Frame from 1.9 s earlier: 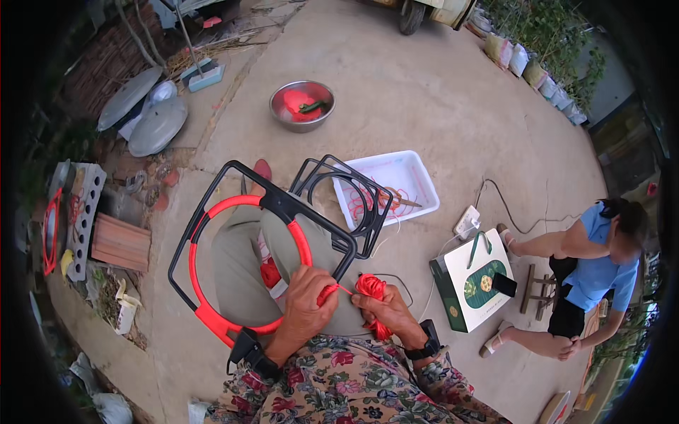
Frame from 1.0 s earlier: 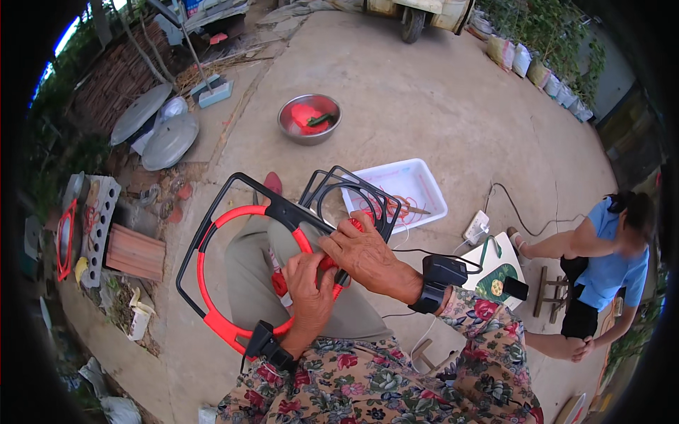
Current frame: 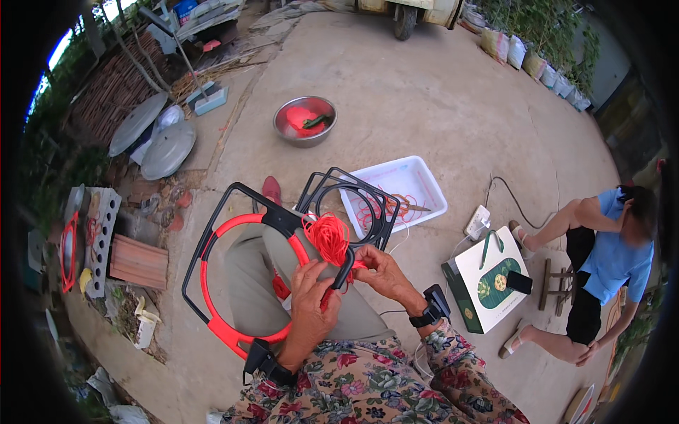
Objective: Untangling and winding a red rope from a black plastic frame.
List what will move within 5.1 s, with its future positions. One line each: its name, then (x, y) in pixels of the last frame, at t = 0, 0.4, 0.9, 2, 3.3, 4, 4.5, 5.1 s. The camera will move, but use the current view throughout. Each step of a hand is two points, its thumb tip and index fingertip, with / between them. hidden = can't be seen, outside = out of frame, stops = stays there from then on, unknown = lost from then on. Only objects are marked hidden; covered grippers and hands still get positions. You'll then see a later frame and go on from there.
red rope bundle: (332, 243) (375, 268) (437, 331) (393, 348) (335, 249) (330, 250) (350, 259) (393, 320)
left hand: (333, 293)/(331, 281) (336, 300)/(329, 285) (335, 295)/(329, 282) (337, 293)/(331, 275) (327, 260)/(325, 255) (322, 260)/(320, 256) (320, 266)/(320, 265) (340, 304)/(336, 280)
right hand: (353, 271)/(354, 262) (393, 282)/(397, 267) (464, 301)/(421, 295) (366, 357)/(377, 351) (333, 267)/(321, 236) (343, 262)/(341, 224) (357, 270)/(351, 262) (384, 316)/(380, 319)

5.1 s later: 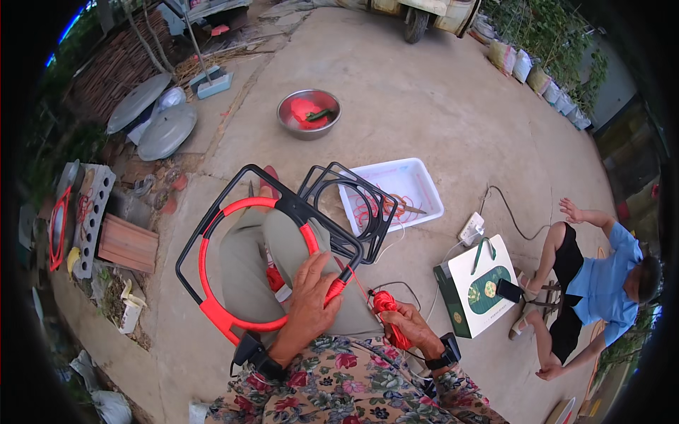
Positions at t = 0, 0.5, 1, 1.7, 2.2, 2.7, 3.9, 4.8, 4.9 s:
black plastic frame with red-wrapped ring: (262, 262) (268, 258) (267, 258) (271, 253) (272, 253) (273, 252) (269, 256) (280, 256) (280, 257)
red rope bundle: (389, 318) (391, 327) (394, 333) (346, 239) (360, 241) (341, 221) (335, 225) (453, 269) (440, 279)
left hand: (339, 298)/(337, 274) (342, 292)/(346, 268) (337, 290)/(339, 273) (351, 260)/(334, 233) (343, 247)/(334, 240) (334, 244)/(324, 246) (345, 263)/(337, 260) (356, 294)/(350, 281) (355, 295)/(349, 282)
right hand: (381, 314)/(376, 316) (379, 326)/(378, 330) (385, 328)/(384, 334) (361, 250)/(349, 223) (386, 240)/(388, 226) (378, 263)/(376, 257) (350, 266)/(344, 244) (461, 260)/(449, 258) (472, 258)/(452, 262)

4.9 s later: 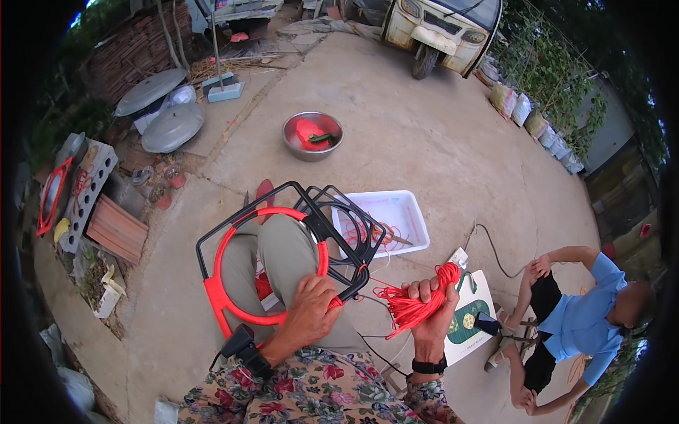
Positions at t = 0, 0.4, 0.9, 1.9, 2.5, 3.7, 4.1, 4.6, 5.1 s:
red rope bundle: (422, 301) (367, 333) (371, 308) (341, 354) (391, 354) (353, 319) (352, 301) (331, 275) (332, 279)
left hand: (341, 310)/(337, 296) (336, 319)/(333, 307) (334, 316)/(331, 302) (331, 310)/(331, 296) (335, 311)/(341, 295) (340, 289)/(343, 286) (351, 284)/(353, 281) (333, 282)/(332, 276) (326, 279)/(326, 276)
right hand: (453, 283)/(434, 286) (358, 320)/(352, 310) (360, 300)/(361, 302) (332, 367)/(332, 356) (375, 353)/(369, 348) (348, 327)/(344, 313) (341, 284)/(339, 276) (326, 285)/(327, 279) (349, 292)/(352, 278)

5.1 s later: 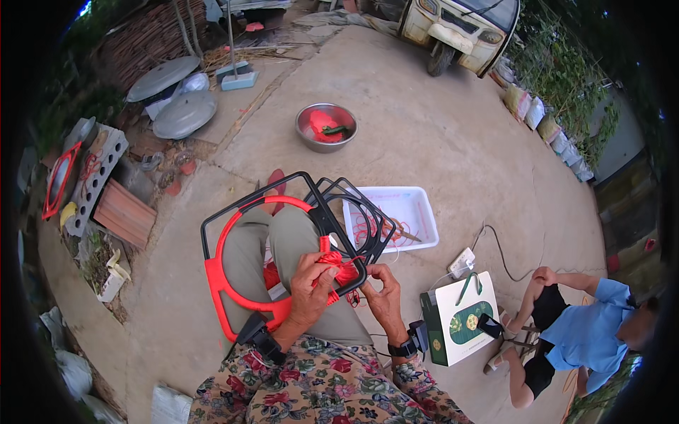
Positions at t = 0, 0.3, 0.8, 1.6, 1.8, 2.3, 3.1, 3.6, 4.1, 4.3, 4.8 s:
red rope bundle: (341, 270) (340, 274) (412, 337) (372, 308) (363, 322) (362, 334) (364, 257) (365, 255) (361, 255) (357, 277) (390, 327)
left hand: (334, 270)/(334, 267) (334, 271)/(336, 270) (343, 300)/(337, 285) (334, 306)/(336, 292) (335, 306)/(340, 288) (339, 307)/(339, 293) (353, 281)/(350, 255) (346, 271)/(348, 264) (345, 283)/(344, 276) (344, 309)/(349, 293) (337, 301)/(333, 291)
right hand: (356, 285)/(359, 271) (341, 285)/(347, 269) (409, 332)/(411, 337) (362, 297)/(360, 302) (351, 319)/(354, 323) (351, 343)/(355, 341) (371, 267)/(369, 254) (380, 282)/(386, 274) (350, 287)/(349, 279) (369, 303)/(375, 291) (403, 304)/(395, 307)

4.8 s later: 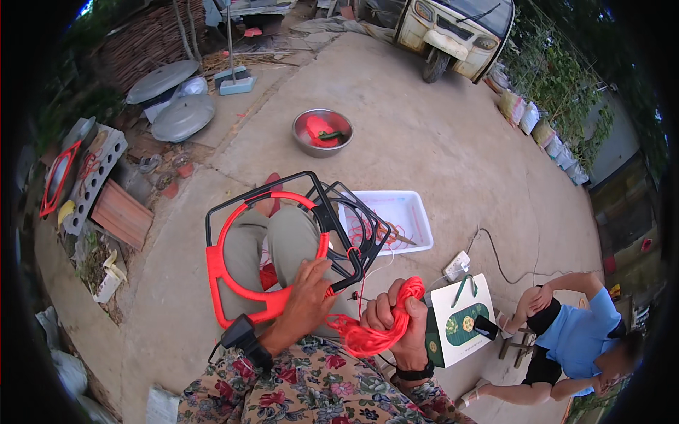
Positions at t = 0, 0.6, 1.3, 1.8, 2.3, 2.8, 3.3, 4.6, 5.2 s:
red rope bundle: (386, 322) (375, 307) (318, 318) (343, 328) (392, 261) (346, 277) (337, 253) (389, 337) (362, 302)
left hand: (332, 299)/(329, 289) (327, 284)/(321, 272) (324, 290)/(330, 269) (323, 287)/(326, 272) (332, 270)/(330, 267) (333, 256)/(329, 256) (333, 261)/(331, 256) (325, 266)/(322, 261) (323, 292)/(325, 282)
right hand: (398, 299)/(391, 302) (370, 296)/(365, 296) (310, 320)/(319, 320) (331, 334)/(342, 330) (377, 270)/(389, 262) (336, 275)/(332, 271) (331, 267)/(336, 243) (373, 333)/(380, 333) (349, 292)/(344, 291)

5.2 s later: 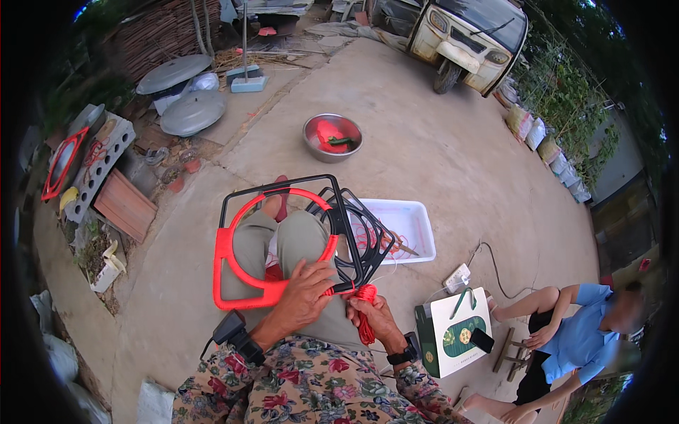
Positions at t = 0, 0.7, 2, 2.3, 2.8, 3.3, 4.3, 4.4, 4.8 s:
black plastic frame with red-wrapped ring: (283, 241) (283, 238) (283, 256) (282, 254) (273, 249) (266, 257) (266, 261) stops
red rope bundle: (366, 311) (353, 324) (375, 298) (374, 288) (374, 262) (362, 273) stops
left hand: (330, 299)/(332, 289) (333, 299)/(339, 282) (341, 292)/(348, 269) (328, 283)/(325, 267) (344, 283)/(338, 274) (338, 286)/(333, 278) (336, 286)/(331, 278) (336, 286)/(331, 277) (328, 285)/(319, 272)
right hand: (354, 300)/(349, 298) (338, 333)/(348, 333) (367, 280)/(367, 287) (362, 273)/(366, 284) (360, 244)/(365, 259) (348, 257)/(352, 270) stops

